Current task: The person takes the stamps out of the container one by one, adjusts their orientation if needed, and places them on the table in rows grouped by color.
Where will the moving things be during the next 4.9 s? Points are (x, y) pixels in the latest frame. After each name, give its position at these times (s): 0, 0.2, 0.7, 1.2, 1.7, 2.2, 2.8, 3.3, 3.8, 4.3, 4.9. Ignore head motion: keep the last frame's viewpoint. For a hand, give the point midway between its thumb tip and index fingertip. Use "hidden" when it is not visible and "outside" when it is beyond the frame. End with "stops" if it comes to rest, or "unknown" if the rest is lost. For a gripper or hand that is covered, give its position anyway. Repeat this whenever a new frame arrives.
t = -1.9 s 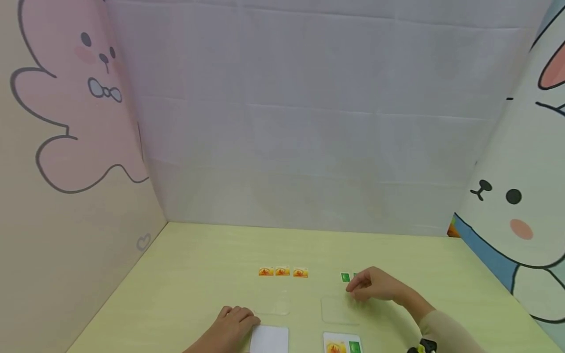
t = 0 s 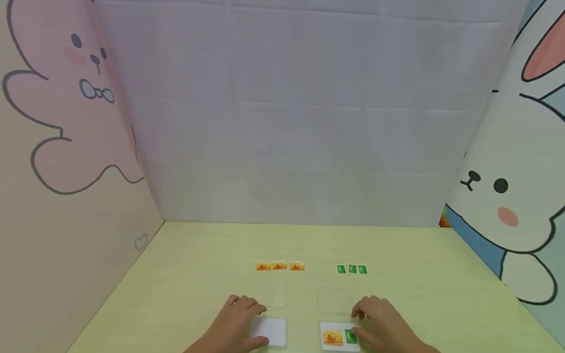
left hand: (267, 329) (270, 328) (293, 330) (313, 330) (321, 332) (325, 334) (327, 335) stops

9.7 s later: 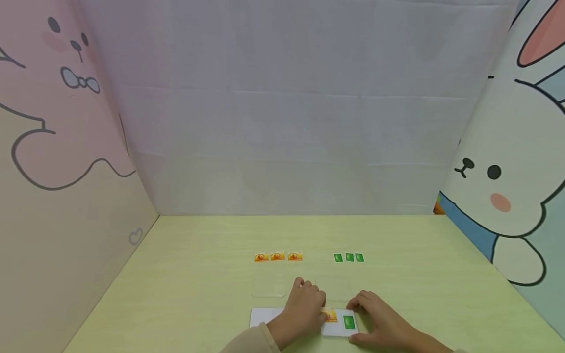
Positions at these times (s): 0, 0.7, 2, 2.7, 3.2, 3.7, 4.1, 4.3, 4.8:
orange postage stamp: (331, 316) (330, 315) (330, 315) (328, 314) (324, 311) (320, 310) (313, 307) (310, 306) (306, 304)
left hand: (322, 314) (321, 311) (322, 309) (319, 309) (314, 307) (310, 305) (303, 304) (302, 303) (299, 301)

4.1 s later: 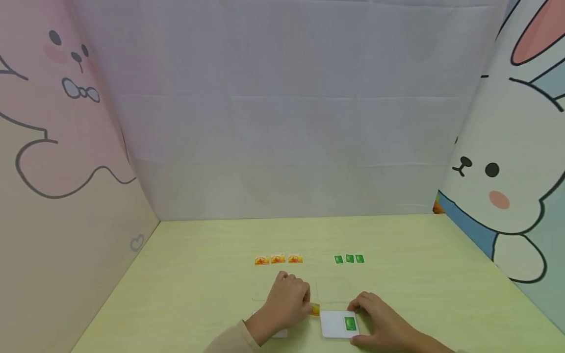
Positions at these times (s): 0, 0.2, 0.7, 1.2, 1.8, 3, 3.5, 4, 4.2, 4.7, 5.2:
orange postage stamp: (314, 309) (311, 308) (307, 306) (301, 302) (295, 298) (282, 295) (279, 291) (274, 290) (272, 292) (268, 292) (264, 291)
left hand: (304, 306) (303, 305) (300, 303) (294, 300) (288, 296) (277, 293) (273, 288) (269, 286) (266, 288) (262, 288) (258, 287)

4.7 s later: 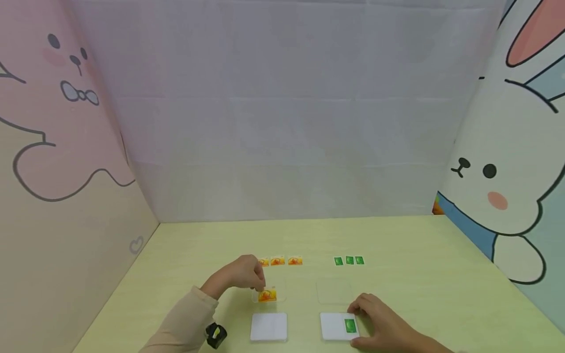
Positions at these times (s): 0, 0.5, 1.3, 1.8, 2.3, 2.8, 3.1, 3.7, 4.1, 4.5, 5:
orange postage stamp: (267, 294) (264, 294) (258, 295) (254, 289) (253, 285) (252, 283) (251, 282) (251, 278) stops
left hand: (262, 290) (257, 290) (252, 290) (248, 285) (246, 281) (246, 278) (246, 277) (246, 273) stops

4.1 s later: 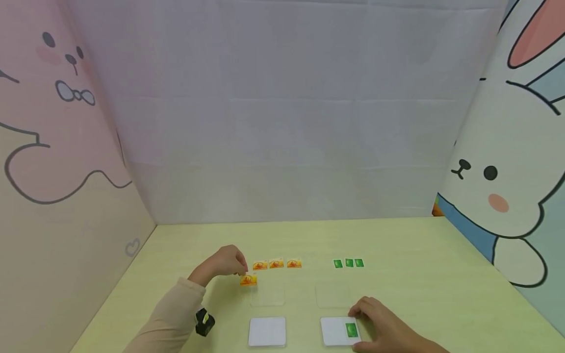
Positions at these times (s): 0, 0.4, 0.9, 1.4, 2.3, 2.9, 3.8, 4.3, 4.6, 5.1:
orange postage stamp: (249, 280) (247, 280) (245, 281) (245, 279) (242, 276) (242, 273) (241, 270) stops
left hand: (243, 275) (242, 275) (241, 275) (240, 272) (238, 271) (237, 267) (237, 266) stops

